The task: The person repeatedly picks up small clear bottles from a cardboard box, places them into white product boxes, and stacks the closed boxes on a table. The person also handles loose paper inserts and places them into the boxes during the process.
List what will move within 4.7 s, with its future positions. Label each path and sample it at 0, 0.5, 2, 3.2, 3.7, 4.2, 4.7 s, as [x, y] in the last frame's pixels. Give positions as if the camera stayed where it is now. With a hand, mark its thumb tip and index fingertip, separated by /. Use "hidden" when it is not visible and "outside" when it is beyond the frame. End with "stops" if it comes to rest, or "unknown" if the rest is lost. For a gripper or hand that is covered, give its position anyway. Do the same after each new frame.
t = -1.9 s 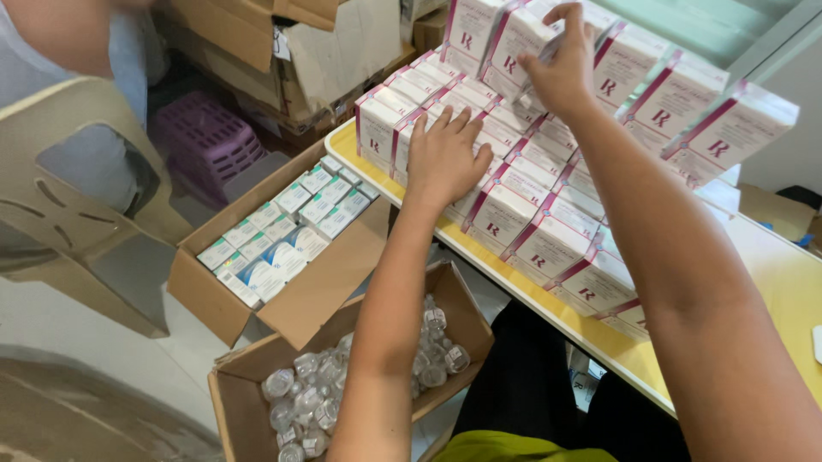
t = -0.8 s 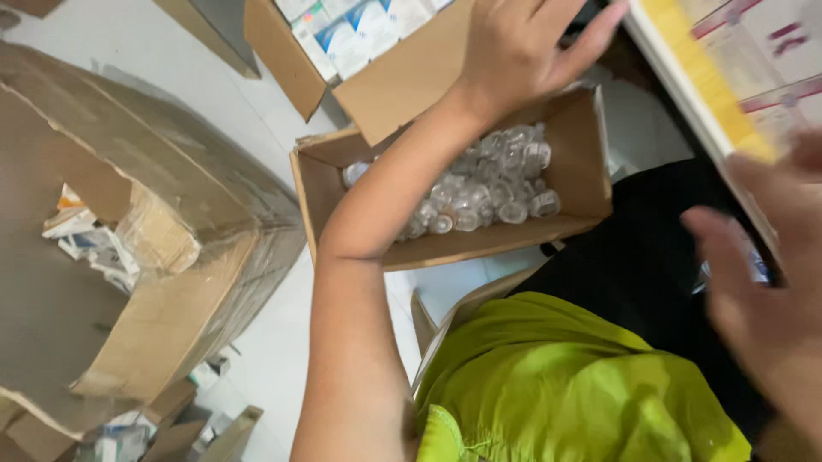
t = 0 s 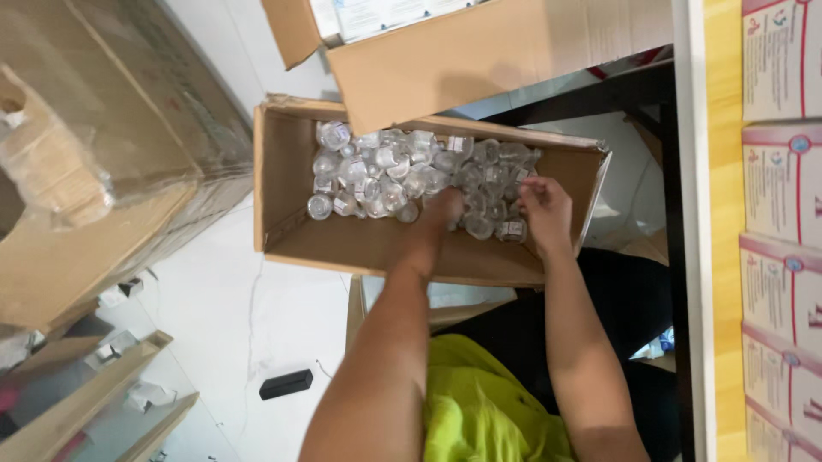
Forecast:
small clear bottle: hidden hidden [554, 256] outside outside stops
left hand: [476, 204]/[468, 185] [482, 187]/[482, 187] [461, 242]/[456, 232] outside outside outside outside
right hand: [522, 188]/[523, 183] [504, 206]/[509, 195] [516, 267]/[540, 237] outside outside outside outside

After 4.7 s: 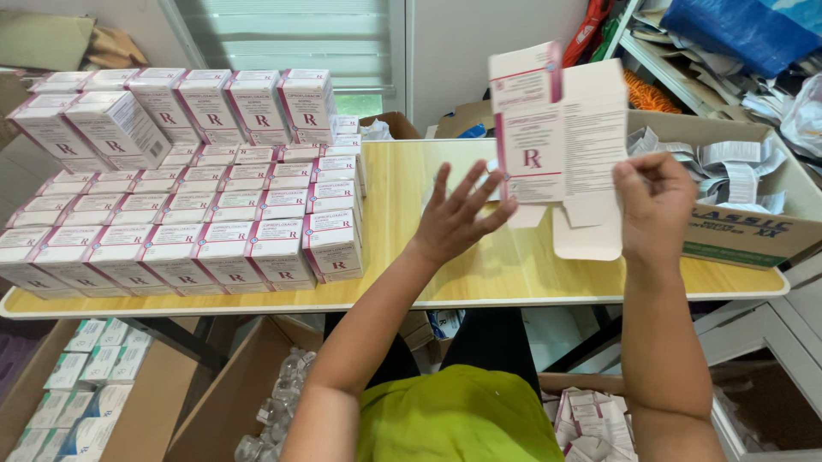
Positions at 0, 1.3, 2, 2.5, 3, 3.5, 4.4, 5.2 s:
white and pink Rx carton: [560, 144] [506, 167] [507, 178] [490, 219] [487, 240] [483, 237] [468, 203] [493, 221]
small clear bottle: [474, 229] [474, 229] [474, 229] hidden hidden hidden [535, 225] [566, 216]
left hand: [505, 210]/[507, 194] [509, 205]/[458, 125] [496, 207]/[441, 147] [502, 228]/[472, 164] [496, 251]/[469, 188] [489, 251]/[472, 200] [444, 215]/[406, 188] [480, 252]/[460, 222]
right hand: [619, 166]/[624, 170] [537, 190]/[559, 148] [518, 169]/[564, 121] [523, 194]/[531, 163] [526, 197]/[524, 189] [522, 233]/[513, 216] [534, 217]/[539, 187] [706, 147]/[700, 145]

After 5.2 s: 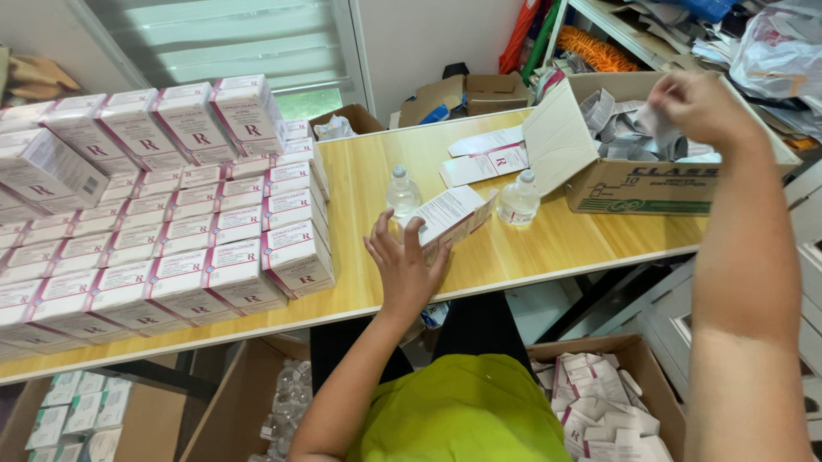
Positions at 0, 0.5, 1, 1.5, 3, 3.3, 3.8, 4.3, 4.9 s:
white and pink Rx carton: [446, 218] [446, 222] [446, 222] [446, 222] [446, 222] [446, 222] [485, 213] [468, 234] [458, 244]
small clear bottle: [519, 200] [519, 200] [534, 212] [563, 246] [559, 220] [551, 213] [548, 218] [597, 191] [523, 254]
folded paper leaflet: [655, 119] [607, 190] [586, 230] [587, 211] [569, 208] [547, 232] [539, 235] [560, 201] [500, 252]
left hand: [445, 247]/[419, 221] [508, 222]/[493, 191] [539, 194]/[534, 187] [572, 235]/[571, 217] [574, 201]/[561, 179] [541, 202]/[517, 167] [480, 241]/[472, 186] [484, 259]/[477, 259] [493, 271]/[495, 272]
right hand: [655, 105]/[649, 104] [634, 206]/[641, 187] [621, 241]/[611, 225] [603, 222]/[597, 210] [538, 248]/[575, 201] [538, 235]/[570, 199] [536, 239]/[565, 202] [572, 227]/[599, 178] [509, 280]/[532, 234]

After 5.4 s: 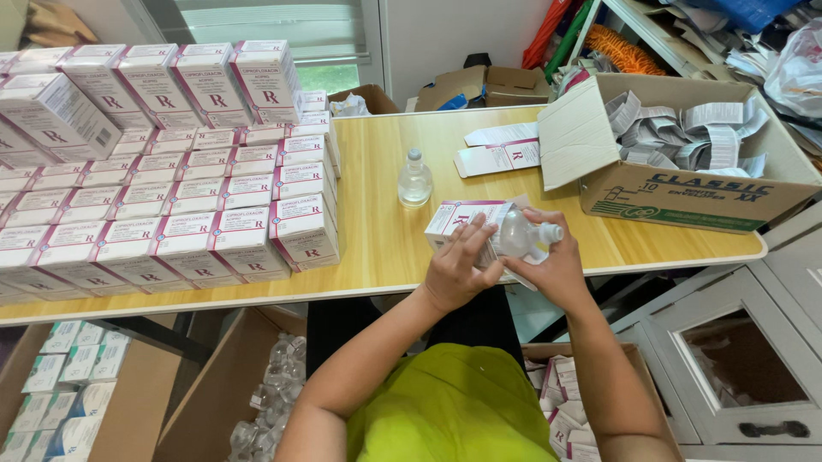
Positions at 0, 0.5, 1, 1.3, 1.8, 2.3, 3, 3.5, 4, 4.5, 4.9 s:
white and pink Rx carton: [465, 227] [470, 230] [471, 228] [465, 234] [464, 239] [466, 241] [455, 240] [458, 237] [458, 240] stops
small clear bottle: [521, 235] [511, 247] [502, 256] [481, 257] [460, 252] [460, 247] [448, 230] hidden hidden hidden hidden
left hand: [498, 255]/[498, 256] [497, 267]/[481, 258] [482, 275]/[493, 236] [465, 280]/[473, 235] [459, 275]/[457, 220] [455, 275]/[457, 219] [456, 264]/[445, 208] [455, 266]/[433, 218] [461, 269]/[449, 233] [463, 275]/[439, 226] [464, 276]/[445, 224]
right hand: [502, 258]/[527, 214] [499, 268]/[517, 226] [500, 270]/[509, 246] [478, 274]/[488, 246] [464, 267]/[472, 244] [467, 276]/[448, 245] [494, 261]/[479, 240] [483, 265]/[479, 224] [486, 231]/[479, 218] [482, 228]/[480, 221] [478, 228]/[478, 218]

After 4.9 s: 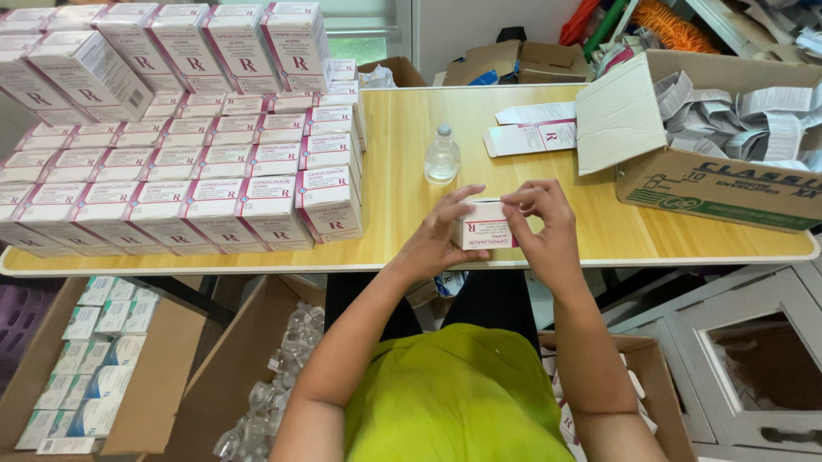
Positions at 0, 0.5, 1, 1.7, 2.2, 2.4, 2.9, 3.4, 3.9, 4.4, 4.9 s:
white and pink Rx carton: [487, 226] [408, 218] [160, 61] [134, 66] hidden hidden hidden hidden hidden hidden hidden
small clear bottle: hidden hidden hidden hidden hidden hidden hidden hidden [281, 374] [269, 376] [241, 389]
left hand: [488, 260]/[473, 205] [459, 237]/[433, 174] [89, 189]/[18, 137] [11, 267]/outside [36, 332]/[17, 323] [26, 363]/[19, 359] [218, 405]/[217, 407] [298, 396]/[289, 391] [321, 378]/[299, 363] [306, 406]/[291, 396] [300, 418]/[300, 415]
right hand: [507, 211]/[508, 201] [465, 231]/[479, 182] [184, 73]/[172, 10] [152, 75]/[132, 27] [166, 176]/[125, 143] [163, 337]/[120, 335] [246, 375]/[240, 367] [275, 380]/[272, 372] [297, 372]/[285, 358] [279, 367]/[280, 361] [267, 386]/[262, 376]

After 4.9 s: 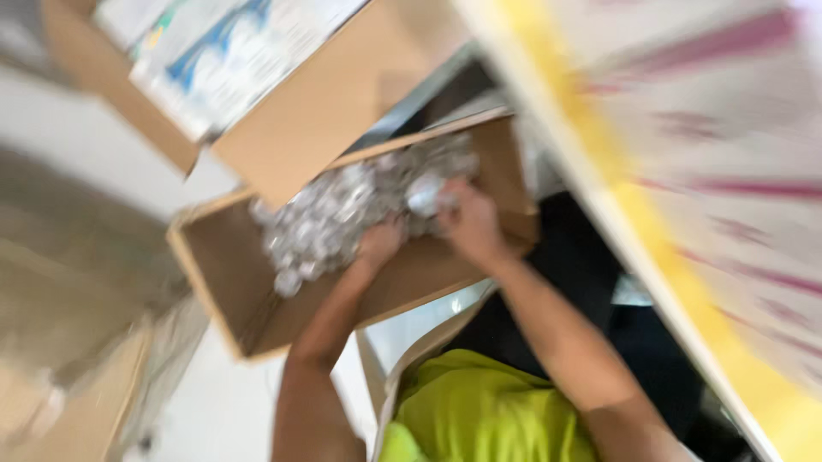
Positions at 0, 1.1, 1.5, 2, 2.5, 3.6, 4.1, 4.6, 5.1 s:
small clear bottle: [428, 195] outside outside outside outside outside outside outside outside
left hand: [399, 230]/[399, 224] outside outside outside outside outside outside outside outside
right hand: [439, 208]/[445, 193] outside outside unknown

